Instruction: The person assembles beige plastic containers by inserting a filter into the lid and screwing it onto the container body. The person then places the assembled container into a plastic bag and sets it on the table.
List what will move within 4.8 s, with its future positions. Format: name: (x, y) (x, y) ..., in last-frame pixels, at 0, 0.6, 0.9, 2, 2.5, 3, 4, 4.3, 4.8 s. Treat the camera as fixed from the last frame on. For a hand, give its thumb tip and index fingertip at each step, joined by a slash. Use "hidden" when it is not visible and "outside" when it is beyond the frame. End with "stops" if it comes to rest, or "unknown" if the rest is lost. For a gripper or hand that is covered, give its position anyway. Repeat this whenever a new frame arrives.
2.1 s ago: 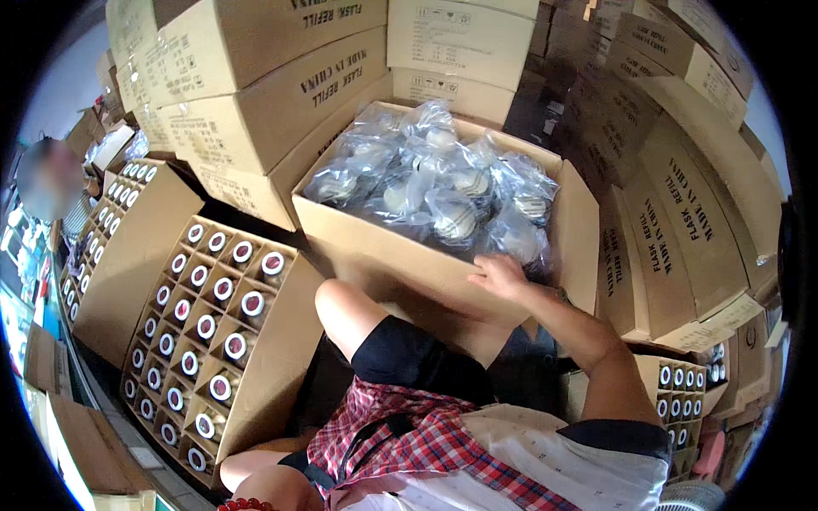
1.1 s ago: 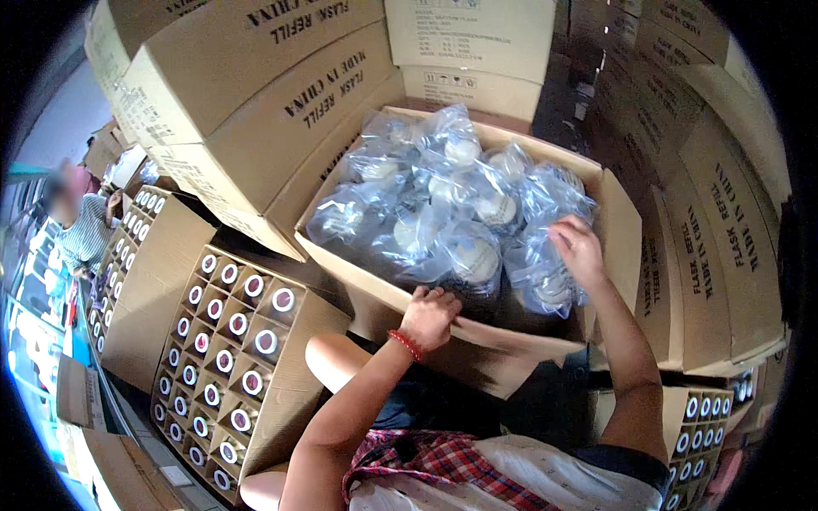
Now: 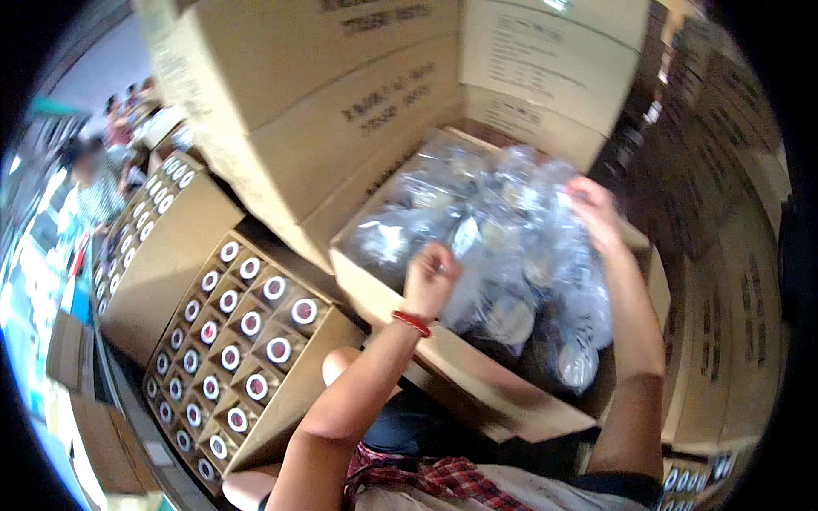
bunch of clear plastic bags: (511, 262) (503, 275) (473, 276) (479, 262) (468, 254) (396, 265) (290, 296) (293, 308) (279, 317)
left hand: (455, 272)/(452, 258) (453, 301)/(459, 284) (407, 264)/(385, 234) (410, 246)/(399, 241) (398, 243)/(402, 234) (381, 234)/(336, 199) (201, 268)/(225, 268) (238, 289)/(235, 275) (250, 305)/(238, 287)
right hand: (566, 201)/(563, 190) (482, 186)/(487, 165) (489, 167)/(492, 166) (475, 145)/(475, 139) (448, 191)/(432, 179) (386, 226)/(387, 206) (621, 228)/(622, 218) (520, 254)/(526, 227) (501, 214)/(502, 204)

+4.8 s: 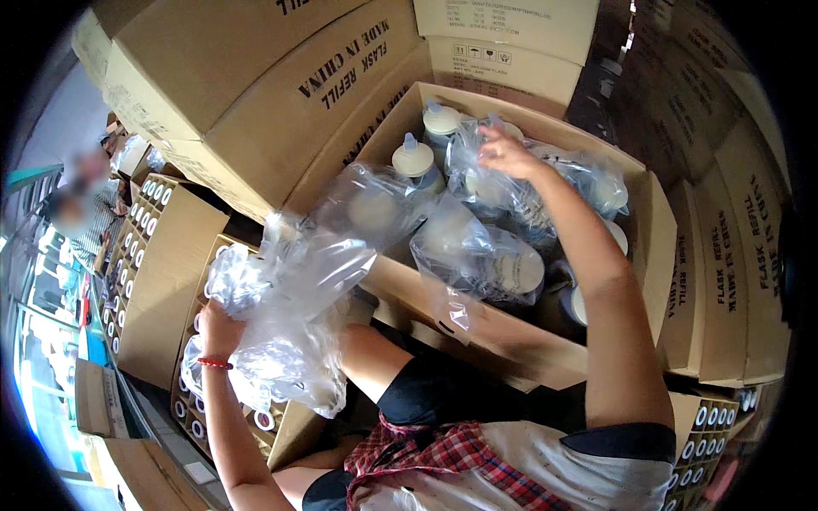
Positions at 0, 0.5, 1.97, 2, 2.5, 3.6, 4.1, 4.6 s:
beige plastic jug body: hidden hidden (558, 231) (558, 231) (558, 231) (398, 200) (410, 215) (554, 229)
gray round screw lid: hidden hidden hidden hidden hidden hidden (339, 198) (483, 231)
bunch of clear plastic bags: (281, 313) (281, 316) (330, 306) (327, 306) (370, 283) (303, 268) (302, 260) (319, 273)
left hand: (247, 309)/(232, 295) (249, 315)/(235, 284) (309, 330)/(292, 288) (304, 325)/(286, 284) (323, 241)/(306, 225) (260, 264)/(254, 257) (282, 250)/(276, 244) (294, 262)/(291, 258)
right hand: (480, 161)/(480, 151) (509, 178)/(509, 148) (239, 215)/(236, 216) (241, 218)/(235, 215) (295, 237)/(276, 194) (458, 282)/(454, 248) (474, 262)/(491, 199) (629, 251)/(639, 240)

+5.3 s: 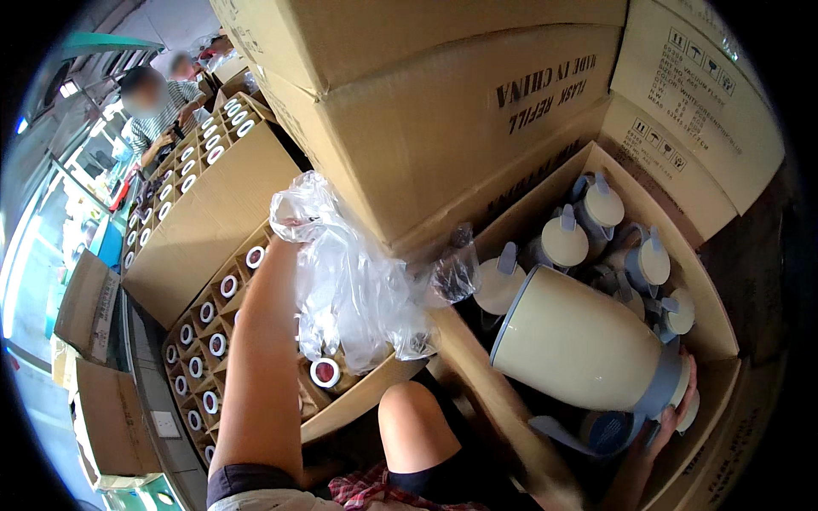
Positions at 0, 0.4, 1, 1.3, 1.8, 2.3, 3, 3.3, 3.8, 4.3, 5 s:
beige plastic jug body: (585, 345) (578, 347) outside outside outside (299, 503) (300, 504) outside outside (312, 508) (300, 496)
gray round screw lid: (514, 317) (507, 310) outside (212, 496) (275, 476) (276, 466) (272, 468) (264, 482) (266, 480) (269, 474) (277, 468)
bunch of clear plastic bags: (351, 275) (359, 286) (366, 263) stops
left hand: (322, 200)/(323, 198) (346, 250)/(342, 245) (186, 376)/(251, 353) (188, 479)/(203, 456) (259, 452)/(279, 449) outside/(217, 498) unknown
right hand: (671, 406)/(688, 356) (667, 403)/(682, 356) outside outside (257, 505)/(264, 492) (262, 442)/(282, 460) (271, 451)/(283, 456) (253, 485)/(267, 474) (244, 467)/(256, 467) (245, 422)/(243, 441) (245, 423)/(246, 437)

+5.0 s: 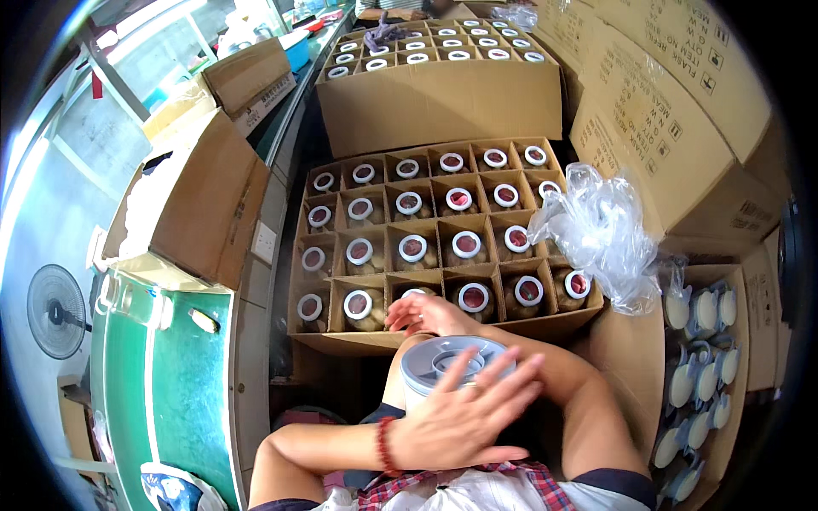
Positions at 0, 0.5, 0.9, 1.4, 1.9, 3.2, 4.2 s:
beige plastic jug body: (441, 402) (457, 412) stops
gray round screw lid: (456, 362) (459, 356) (381, 251) (394, 271) (365, 269) (323, 277) (349, 259)
silver glass flask liner: (527, 296) (527, 296) (527, 293) (528, 290) (528, 287) (418, 263) (459, 295)
left hand: (521, 452)/(525, 384) (426, 371)/(430, 308) (358, 251)/(358, 239) (386, 281)/(373, 258) (338, 290)/(355, 275) (369, 251)/(400, 234) (385, 260)/(418, 251)
right hand: (412, 296)/(391, 311) (482, 293)/(448, 298) (446, 249)/(437, 214) (411, 307)/(401, 247) (529, 304)/(531, 283) (443, 308)/(405, 298) (472, 244)/(454, 254)

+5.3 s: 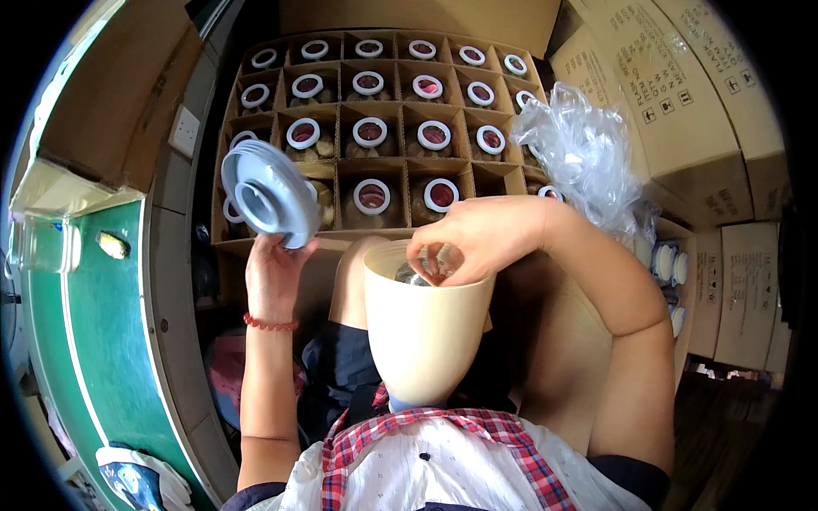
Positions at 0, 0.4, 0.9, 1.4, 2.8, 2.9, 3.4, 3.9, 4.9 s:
beige plastic jug body: (426, 330) (426, 330) (423, 330) (432, 345) (433, 347) (435, 345) (435, 332) (447, 334) (442, 332)
gray round screw lid: (270, 194) (295, 181) (434, 246) (448, 272) (445, 281) (459, 277) (462, 261) (480, 261) (468, 265)
left hand: (272, 224)/(288, 209) (281, 236)/(277, 204) (373, 232)/(405, 222) (384, 277)/(409, 279) (457, 314)/(454, 299) (442, 298)/(445, 290) (450, 272)/(449, 262) (483, 283)/(489, 269) (458, 292)/(462, 271)
right hand: (445, 290)/(427, 264) (417, 223)/(429, 199) (501, 240)/(476, 236) (515, 275)/(490, 269) (491, 255)/(477, 277) (507, 266)/(490, 283) (482, 209)/(430, 231) (461, 184)/(413, 210) (471, 197)/(420, 227)

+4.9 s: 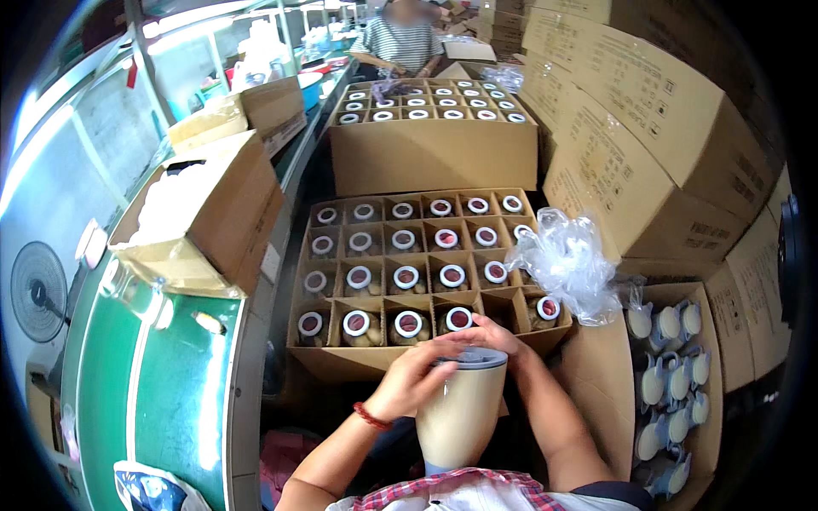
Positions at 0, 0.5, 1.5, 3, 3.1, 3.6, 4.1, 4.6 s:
beige plastic jug body: (458, 413) (452, 412) (445, 418) (436, 422) (446, 423) (477, 462) (485, 443) (450, 402)
gray round screw lid: (469, 358) (459, 359) (447, 369) (431, 374) (447, 370) (491, 418) (539, 430) (459, 351)
left hand: (454, 367)/(459, 356) (431, 368)/(443, 362) (394, 365)/(412, 377) (388, 378)/(406, 381) (400, 373)/(418, 375) (477, 417)/(462, 436) (557, 464)/(555, 460) (426, 333)/(417, 356)
right hand: (471, 314)/(438, 341) (474, 327)/(451, 340) (491, 367)/(472, 357) (455, 369)/(441, 363) (469, 369)/(454, 363) (487, 423)/(502, 405) (542, 437)/(553, 439) (543, 257)/(551, 253)

